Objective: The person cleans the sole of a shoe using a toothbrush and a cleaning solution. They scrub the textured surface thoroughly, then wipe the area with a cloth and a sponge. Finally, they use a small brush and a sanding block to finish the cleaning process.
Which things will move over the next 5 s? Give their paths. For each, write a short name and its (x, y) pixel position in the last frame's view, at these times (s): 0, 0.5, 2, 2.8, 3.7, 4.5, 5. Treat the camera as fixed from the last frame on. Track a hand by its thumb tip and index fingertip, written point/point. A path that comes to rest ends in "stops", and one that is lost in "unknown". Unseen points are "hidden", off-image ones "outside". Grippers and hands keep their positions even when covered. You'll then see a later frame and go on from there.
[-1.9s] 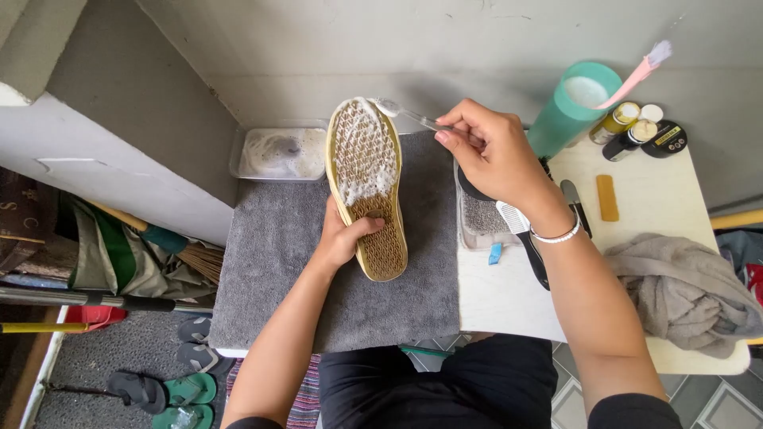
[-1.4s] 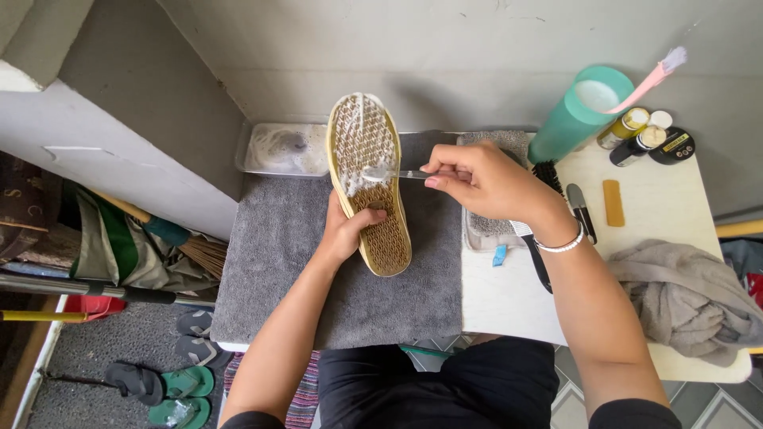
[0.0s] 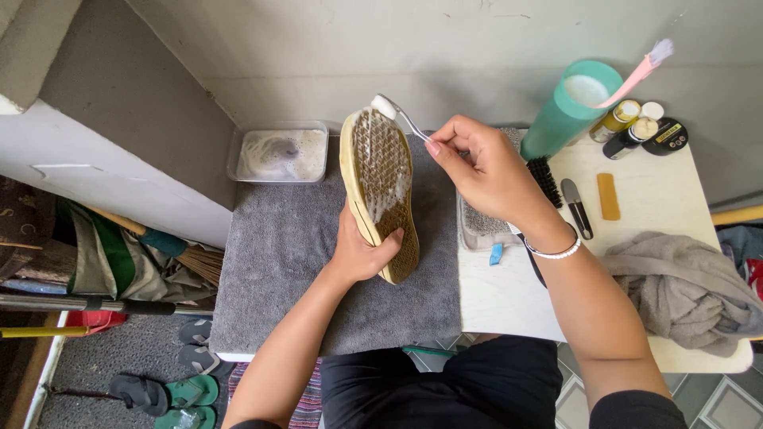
shoe with tan textured sole: (379, 194) (379, 194) (357, 187) (375, 192) stops
clear toothbrush with white bristles: (415, 130) (404, 154) (404, 183) (390, 147) (381, 190) (424, 127) (405, 138)
left hand: (393, 229)/(383, 185) (389, 229)/(376, 173) (371, 210)/(360, 185) (379, 226)/(378, 191) stops
right hand: (433, 145)/(426, 147) (432, 165)/(425, 163) (432, 207)/(421, 189) (409, 159)/(402, 160) (403, 202)/(396, 197) (444, 143)/(435, 133) (426, 155)/(418, 149)

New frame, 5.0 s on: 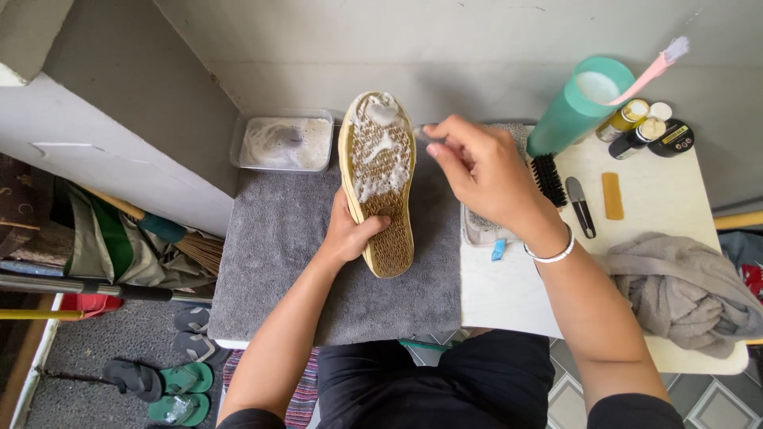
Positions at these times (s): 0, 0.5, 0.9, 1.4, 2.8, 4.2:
clear toothbrush with white bristles: (416, 130) (418, 124) (421, 122) (400, 163) (410, 171) (429, 150)
right hand: (436, 148)/(429, 141) (436, 139)/(427, 137) (442, 135)/(431, 132) (423, 168)/(412, 166) (434, 173)/(425, 177) (448, 155)/(441, 154)

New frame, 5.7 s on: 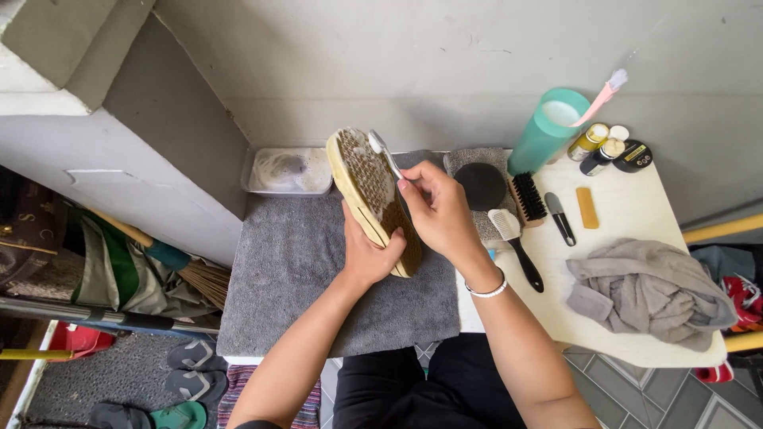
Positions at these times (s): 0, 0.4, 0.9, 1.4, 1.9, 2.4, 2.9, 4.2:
clear toothbrush with white bristles: (393, 167) (401, 161) (390, 152) (413, 149) (419, 126) (403, 139) (408, 136) (413, 177)
left hand: (390, 231)/(364, 194) (395, 235)/(371, 201) (393, 236)/(379, 191) (385, 230)/(379, 185) (387, 222)/(381, 210) (386, 222)/(382, 207) (385, 223)/(381, 208) (373, 218)/(373, 204)
right hand: (404, 182)/(400, 179) (417, 184)/(410, 180) (404, 163)/(397, 158) (424, 161)/(417, 153) (430, 139)/(425, 129) (417, 152)/(413, 148) (421, 148)/(415, 141) (434, 179)/(428, 183)

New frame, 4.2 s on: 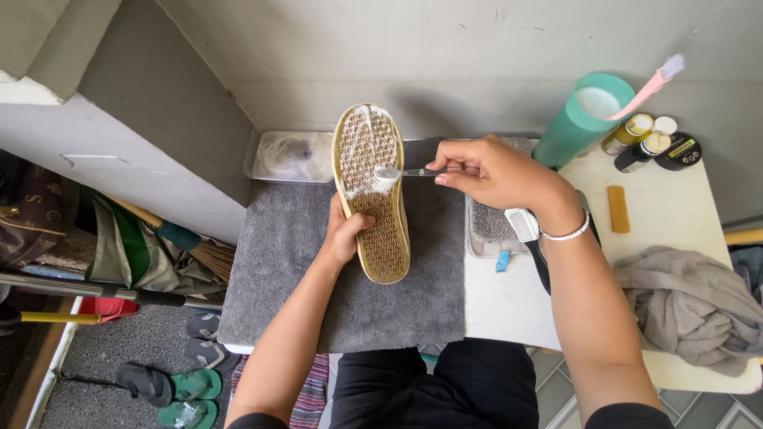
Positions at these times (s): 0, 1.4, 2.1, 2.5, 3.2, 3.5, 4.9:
shoe with tan textured sole: (372, 193) (378, 193) (385, 202) (399, 208) stops
clear toothbrush with white bristles: (421, 173) (416, 141) (437, 99) (363, 140) (362, 141) (371, 125) (314, 130)
left hand: (375, 217)/(375, 202) (384, 221)/(381, 194) (382, 238)/(387, 199) (386, 250)/(404, 209) (384, 250)/(404, 209) (384, 250)/(404, 208) (379, 256)/(399, 213)
right hand: (444, 176)/(438, 180) (434, 151)/(426, 146) (450, 118)/(443, 106) (375, 157)/(362, 137) (377, 148)/(367, 144) (381, 142)/(369, 140) (334, 127)/(322, 129)

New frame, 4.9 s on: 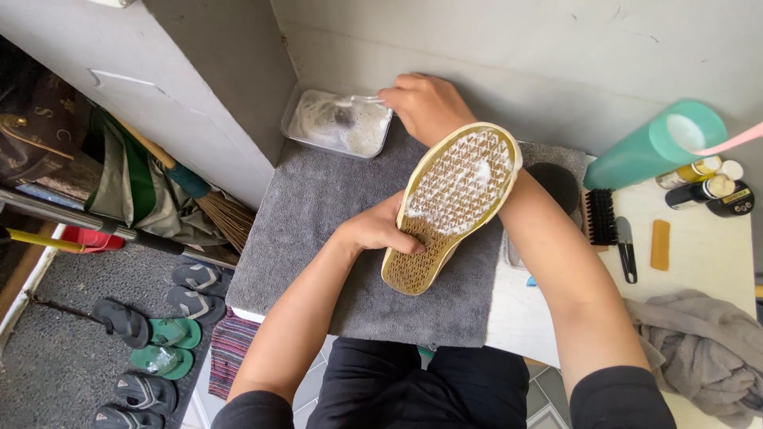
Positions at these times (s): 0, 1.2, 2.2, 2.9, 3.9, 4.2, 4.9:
shoe with tan textured sole: (451, 206) (436, 191) (437, 188) (444, 193) stops
clear toothbrush with white bristles: (372, 99) (513, 187) (487, 200) (474, 198) (497, 170) (487, 188) (494, 173)
left hand: (418, 249)/(447, 207) (427, 227)/(440, 186) (429, 235)/(445, 186) (438, 243)/(460, 199) (432, 245)/(456, 194) stops
right hand: (395, 100)/(380, 99) (545, 198)/(527, 191) (517, 205)/(501, 205) (503, 210)/(486, 206) (527, 191)/(508, 184) (517, 202)/(500, 195) (521, 192)/(504, 187)

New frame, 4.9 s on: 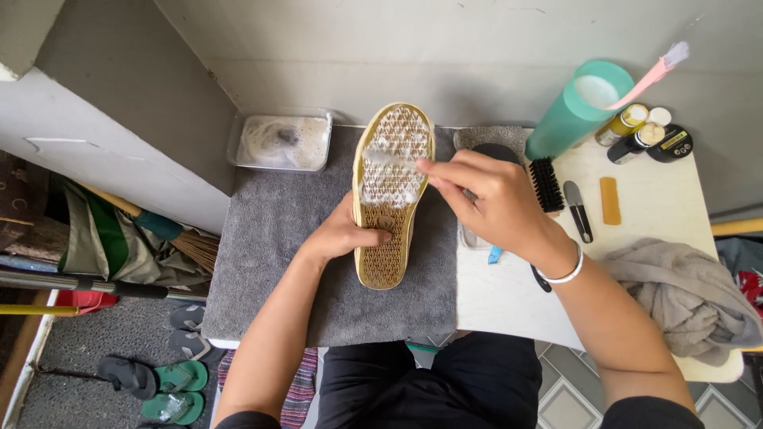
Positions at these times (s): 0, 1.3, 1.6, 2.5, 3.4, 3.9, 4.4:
clear toothbrush with white bristles: (408, 163) (422, 167) (427, 177) (439, 162) (447, 138) (435, 138) (430, 139)
left hand: (384, 240)/(398, 189) (384, 238)/(397, 187) (384, 241)/(396, 190) (382, 242)/(394, 193) (405, 238)/(395, 183) (402, 235)/(389, 179) (400, 233)/(398, 186)
right hand: (435, 176)/(420, 174) (446, 178)/(433, 179) (452, 170)/(441, 172) (466, 172)/(454, 175) (470, 157)/(460, 155) (451, 159)/(445, 153) (448, 159)/(441, 161)

